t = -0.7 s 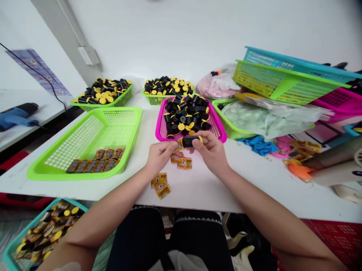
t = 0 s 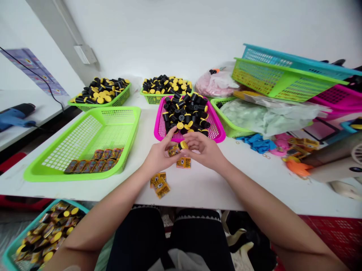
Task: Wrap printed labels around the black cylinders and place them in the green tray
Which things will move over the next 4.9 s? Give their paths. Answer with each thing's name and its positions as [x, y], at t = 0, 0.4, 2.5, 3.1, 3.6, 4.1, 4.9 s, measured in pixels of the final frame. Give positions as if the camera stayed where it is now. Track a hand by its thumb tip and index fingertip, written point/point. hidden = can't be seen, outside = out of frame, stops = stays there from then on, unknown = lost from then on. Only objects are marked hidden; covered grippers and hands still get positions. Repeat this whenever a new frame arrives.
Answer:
black cylinder with yellow cap: [182, 146] [179, 146] hidden [88, 155] stops
black cylinder with yellow cap: hidden hidden hidden [199, 132] [203, 131] [188, 141] [183, 148]
orange printed label: [162, 189] [162, 189] [162, 189] [168, 171] [174, 153] [180, 151] [179, 151]
left hand: [183, 155]/[176, 128] [183, 152]/[174, 127] [95, 153]/[91, 151] [163, 208]/[169, 193] [179, 154]/[178, 152] [178, 150]/[172, 128] [184, 158]/[171, 125]
right hand: [183, 152]/[181, 141] [181, 160]/[180, 145] [166, 137]/[164, 134] [197, 135]/[194, 131] [197, 135]/[198, 134] [194, 136]/[198, 138] [188, 151]/[188, 147]

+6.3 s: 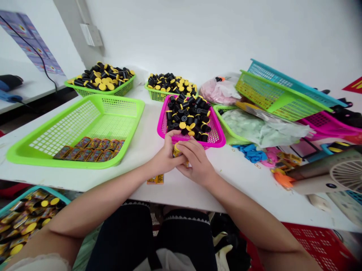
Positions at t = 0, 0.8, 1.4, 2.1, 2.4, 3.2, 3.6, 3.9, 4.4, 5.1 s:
black cylinder with yellow cap: [178, 151] [174, 158] [106, 137] [82, 140] [75, 141] stops
black cylinder with yellow cap: hidden hidden hidden [203, 130] [216, 126] [211, 132] [202, 140] [198, 143] [195, 146] [192, 147]
orange printed label: hidden hidden hidden hidden [156, 177] [178, 155] [184, 153] [183, 158] [181, 155] [182, 153]
left hand: [187, 158]/[181, 134] [186, 175]/[193, 143] [117, 142]/[113, 136] [80, 139]/[82, 136] [132, 151]/[141, 145] [172, 168]/[185, 161] [187, 158]/[187, 149] [185, 163]/[179, 133] [185, 160]/[181, 135] [184, 157]/[176, 129]
right hand: [178, 160]/[175, 148] [177, 173]/[176, 163] [199, 133]/[199, 132] [201, 135]/[201, 127] [208, 129]/[211, 117] [205, 137]/[207, 126] [199, 144]/[202, 133] [198, 145]/[198, 135] [194, 149]/[196, 138] [189, 153]/[191, 141]

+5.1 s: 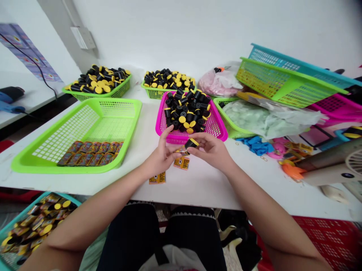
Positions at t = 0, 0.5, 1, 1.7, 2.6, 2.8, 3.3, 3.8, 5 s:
black cylinder with yellow cap: [191, 145] [184, 151] [178, 148] [173, 150] [174, 157] [140, 136] [130, 137] [123, 138] [123, 138]
black cylinder with yellow cap: hidden hidden hidden hidden hidden hidden [200, 129] [207, 123] [198, 126]
orange printed label: hidden hidden hidden hidden hidden [158, 176] [158, 176] [158, 176] [180, 135]
left hand: [183, 156]/[174, 127] [184, 159]/[176, 133] [182, 155]/[173, 139] [182, 157]/[171, 142] [181, 167]/[176, 152] [144, 140]/[141, 137] [127, 136]/[127, 135] [149, 172]/[157, 160] [180, 133]/[179, 138]
right hand: [189, 151]/[189, 139] [182, 150]/[185, 142] [186, 147]/[187, 138] [174, 161]/[170, 150] [175, 171]/[172, 167] [189, 137]/[189, 127] [197, 135]/[201, 129] [202, 124]/[204, 117] [203, 127]/[203, 119]

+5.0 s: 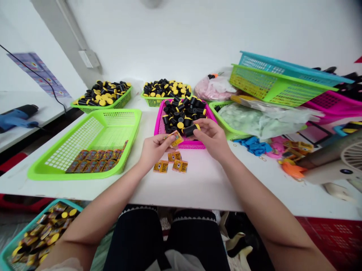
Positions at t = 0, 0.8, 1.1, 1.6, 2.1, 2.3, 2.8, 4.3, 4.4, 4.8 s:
black cylinder with yellow cap: [191, 130] [182, 138] [182, 138] [183, 141] [176, 147] [175, 147] [171, 145] [107, 133] [114, 137] [116, 140]
black cylinder with yellow cap: hidden hidden hidden hidden hidden hidden hidden hidden [195, 131] [200, 124]
orange printed label: [176, 139] [176, 144] [176, 146] [177, 146] [173, 152] [172, 151] [171, 150] hidden hidden hidden
left hand: [175, 138]/[176, 142] [174, 147]/[179, 142] [173, 146]/[177, 135] [175, 149]/[178, 138] [179, 156]/[164, 125] [179, 156]/[163, 125] [180, 153]/[165, 126] [117, 135]/[113, 134] [121, 138]/[120, 137] [129, 131]/[127, 123]
right hand: [195, 131]/[195, 123] [184, 145]/[184, 135] [186, 144]/[186, 133] [185, 145]/[184, 136] [179, 149]/[179, 142] [179, 149]/[180, 146] [173, 156]/[169, 141] [188, 135]/[190, 132] [191, 133]/[193, 131] [197, 128]/[197, 121]

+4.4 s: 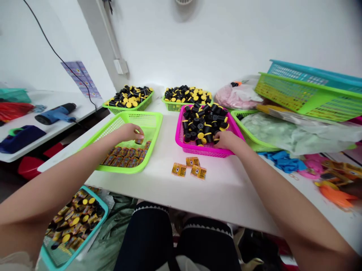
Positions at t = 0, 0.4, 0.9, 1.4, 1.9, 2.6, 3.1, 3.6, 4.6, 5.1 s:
black cylinder with yellow cap: [139, 136] [140, 140] [142, 145] stops
black cylinder with yellow cap: [215, 139] [225, 133] [227, 135] [227, 136] [222, 138] [210, 144] [201, 148] [207, 158] [195, 156] [193, 158]
orange printed label: [179, 169] [179, 169] [177, 171] [190, 164] [197, 150] [197, 146] [191, 152] [193, 162] hidden hidden
left hand: [144, 138]/[142, 137] [154, 133]/[151, 125] [175, 182]/[192, 181] [187, 171]/[194, 162] [200, 147]/[198, 149] [196, 147]/[198, 142] [200, 157]/[196, 136] [202, 167]/[198, 138] [203, 168]/[195, 141] [195, 164]/[193, 150]
right hand: [211, 140]/[213, 138] [221, 136]/[222, 129] [222, 136]/[223, 131] [221, 138]/[221, 132] [220, 139]/[219, 129] [214, 143]/[206, 152] [204, 153]/[199, 141] [208, 159]/[200, 157] [193, 169]/[188, 162] [190, 169]/[184, 164]

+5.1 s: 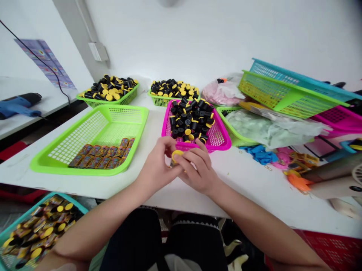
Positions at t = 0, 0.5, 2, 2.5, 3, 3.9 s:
black cylinder with yellow cap: [176, 157] [103, 127] [118, 142] stops
black cylinder with yellow cap: hidden hidden [206, 139] [206, 137] [199, 144] [191, 153]
orange printed label: [164, 176] [164, 176] hidden [187, 145] [186, 152] [183, 155]
left hand: [180, 162]/[178, 148] [115, 127]/[110, 129] [163, 167]/[163, 171] [187, 147]/[187, 145] [178, 150]/[187, 134] [190, 161]/[186, 132]
right hand: [176, 167]/[169, 163] [196, 139]/[200, 140] [202, 142]/[202, 139] [205, 142]/[211, 129] [203, 143]/[199, 135] [196, 153]/[193, 147]

